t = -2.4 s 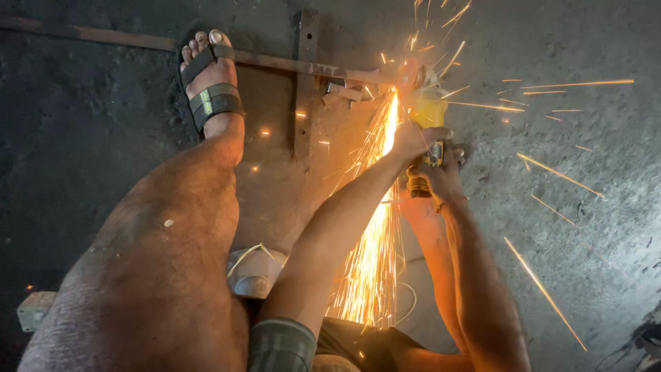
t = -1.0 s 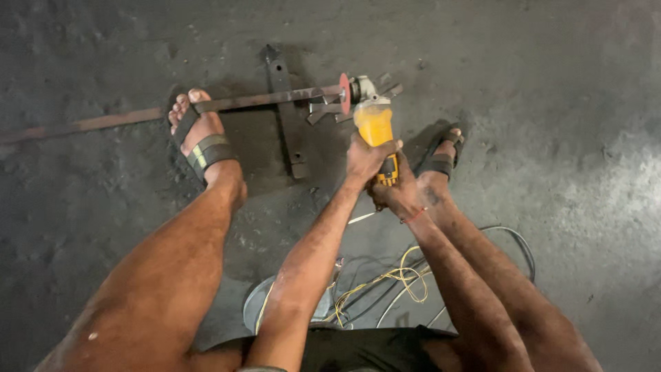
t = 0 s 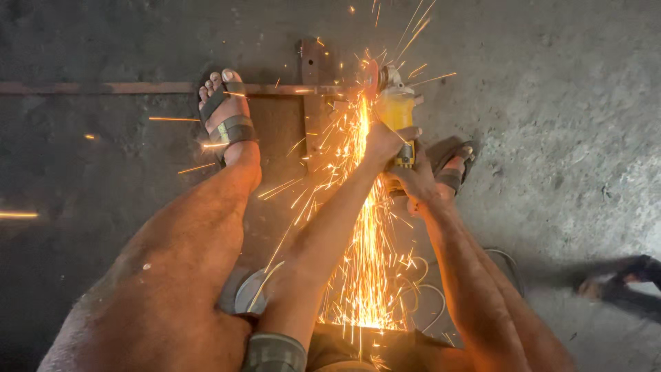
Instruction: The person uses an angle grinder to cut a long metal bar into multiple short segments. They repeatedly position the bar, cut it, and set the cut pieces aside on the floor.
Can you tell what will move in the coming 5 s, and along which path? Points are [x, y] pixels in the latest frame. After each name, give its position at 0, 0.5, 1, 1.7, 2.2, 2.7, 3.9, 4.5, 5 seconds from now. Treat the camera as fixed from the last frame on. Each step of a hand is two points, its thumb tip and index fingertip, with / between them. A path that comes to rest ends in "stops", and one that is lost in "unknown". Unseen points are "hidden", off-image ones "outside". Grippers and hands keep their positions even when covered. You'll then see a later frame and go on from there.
yellow angle grinder with red disc: [396, 116] [391, 126] [393, 113] [388, 133] [381, 121] [376, 132] [378, 149] [415, 173] [407, 166]
left hand: [419, 131]/[411, 123] [416, 145]/[407, 137] [417, 125]/[406, 124] [411, 148]/[398, 151] [406, 131]/[403, 126] [399, 149]/[391, 141] [405, 163]/[402, 156] [432, 198]/[423, 191] [422, 190]/[415, 176]
right hand: [386, 166]/[392, 144] [385, 182]/[398, 151] [386, 163]/[398, 140] [388, 186]/[396, 162] [375, 178]/[386, 149] [373, 189]/[381, 165] [362, 195]/[367, 183] [389, 239]/[416, 206] [376, 232]/[416, 190]

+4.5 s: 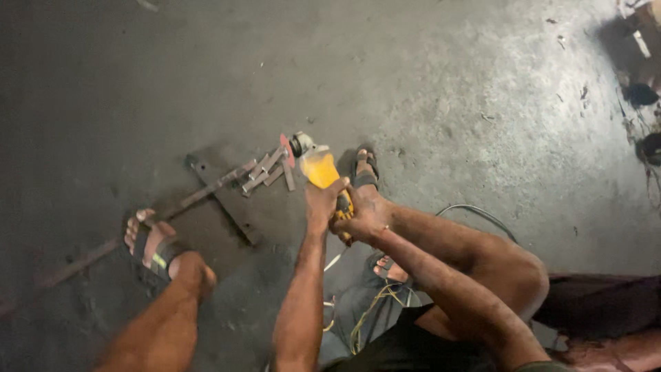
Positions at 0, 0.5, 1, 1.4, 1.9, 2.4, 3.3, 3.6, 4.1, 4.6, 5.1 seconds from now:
yellow angle grinder with red disc: [321, 172] [312, 170] [314, 160] [311, 154] [314, 155] [308, 154] [311, 157] stops
left hand: [344, 179]/[338, 180] [332, 178]/[324, 174] [338, 171]/[319, 152] [337, 167]/[324, 152] [337, 167]/[331, 163] [329, 165]/[323, 160] [333, 167]/[328, 165] [331, 170]/[325, 166] stops
right hand: [338, 227]/[340, 193] [323, 227]/[333, 184] [324, 217]/[334, 175] [321, 207]/[329, 166] [322, 212]/[329, 169] [316, 212]/[319, 171] [318, 213]/[326, 173] [318, 214]/[327, 173] stops

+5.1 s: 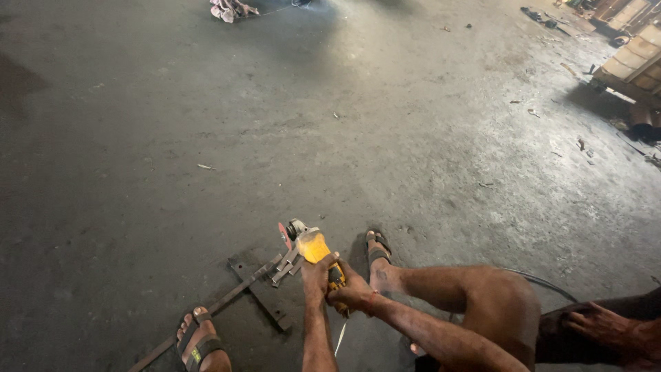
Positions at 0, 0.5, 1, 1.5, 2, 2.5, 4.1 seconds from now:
left hand: [333, 255]/[329, 256] [333, 255]/[330, 258] [332, 255]/[329, 255] [332, 256]/[329, 257] [332, 255]/[328, 256] [332, 258]/[329, 258] [322, 241]/[320, 231]
right hand: [328, 298]/[335, 257] [329, 297]/[334, 257] [330, 297]/[334, 258] [330, 300]/[336, 259] [329, 299]/[337, 257] [330, 301]/[338, 260] [333, 279]/[333, 247]

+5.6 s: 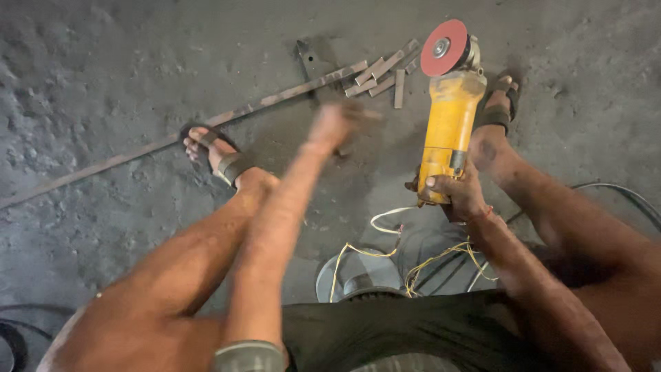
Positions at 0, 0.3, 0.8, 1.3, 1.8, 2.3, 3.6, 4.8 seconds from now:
yellow angle grinder with red disc: [450, 119] [449, 122] [497, 125] [497, 124] [492, 118] [460, 122] [420, 92] [401, 95]
long flat metal bar: [181, 137] [186, 134] [209, 118] [209, 118] [185, 134] [195, 135] [204, 131] [204, 131]
short metal segment: [387, 64] [387, 64] [409, 46] [413, 60] stops
short metal segment: [399, 89] [399, 89] [422, 54] [433, 62] stops
left hand: [367, 110]/[366, 101] [258, 117]/[239, 100] [418, 97]/[399, 62] [398, 128]/[399, 103] [267, 104]/[258, 95] [275, 103]/[269, 98] [443, 110]/[438, 109] [423, 106]/[414, 88]
right hand: [431, 181]/[430, 157] [432, 186]/[425, 164] [486, 203]/[461, 171] [485, 205]/[460, 175] [484, 195]/[456, 166] [456, 195]/[438, 169] [418, 159]/[430, 120] [396, 148]/[406, 110]

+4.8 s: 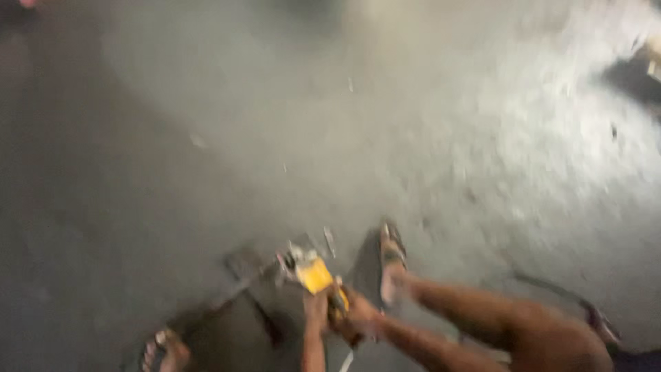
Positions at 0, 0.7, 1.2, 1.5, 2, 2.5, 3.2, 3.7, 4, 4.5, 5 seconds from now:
yellow angle grinder with red disc: [316, 276] [323, 283] [312, 283] [309, 281] [306, 280] [305, 277] [299, 270] [301, 271] [297, 269] [310, 275] [297, 266]
left hand: [335, 278]/[324, 267] [345, 285]/[338, 284] [334, 286]/[327, 286] [328, 283]/[322, 283] [326, 282]/[321, 282] [325, 280]/[321, 282] [315, 268]/[318, 271] [342, 290]/[325, 263] [313, 266]/[314, 265] [323, 272]/[326, 267] [313, 261]/[314, 263]
right hand: [328, 322]/[325, 286] [347, 327]/[342, 297] [340, 330]/[334, 300] [332, 324]/[324, 297] [330, 325]/[325, 299] [331, 321]/[325, 298] [323, 311]/[319, 290] [324, 313]/[323, 290] [320, 305]/[315, 280] [328, 313]/[323, 289] [319, 302]/[313, 278]

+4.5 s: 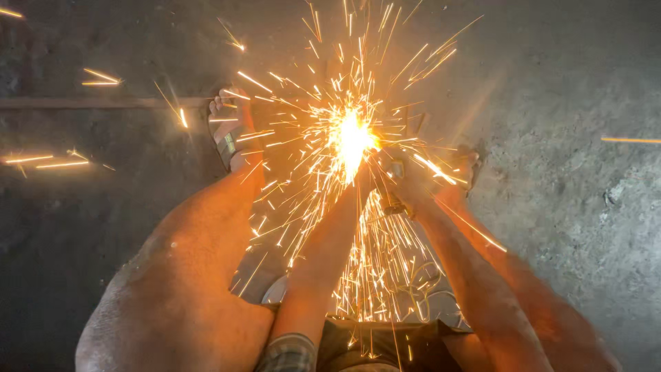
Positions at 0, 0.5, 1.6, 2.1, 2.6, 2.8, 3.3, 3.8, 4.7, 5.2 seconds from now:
yellow angle grinder with red disc: [388, 139] [384, 121] [389, 121] [388, 130] [492, 188] [482, 189] [482, 196] [480, 203] [432, 176] [396, 155]
long flat metal bar: [181, 102] [181, 102] [181, 102] [181, 102] [181, 102] [202, 101] [232, 97] [213, 103] [214, 114] [214, 114]
short metal segment: hidden hidden hidden hidden hidden [375, 129] [364, 132] [359, 157] stops
left hand: [407, 148]/[411, 145] [404, 130]/[401, 132] [409, 129]/[406, 134] [398, 131]/[396, 101] [396, 134]/[396, 123] [306, 100]/[299, 77] [406, 164]/[391, 126] [281, 111]/[274, 89] [407, 163]/[399, 163] [420, 170]/[410, 165]
right hand: [378, 182]/[385, 159] [378, 168]/[385, 143] [379, 167]/[380, 153] [387, 169]/[398, 152] [473, 249]/[463, 216] [473, 252]/[451, 221] [476, 260]/[450, 230] [476, 269]/[449, 235] [416, 222]/[418, 195] [386, 195]/[397, 174]

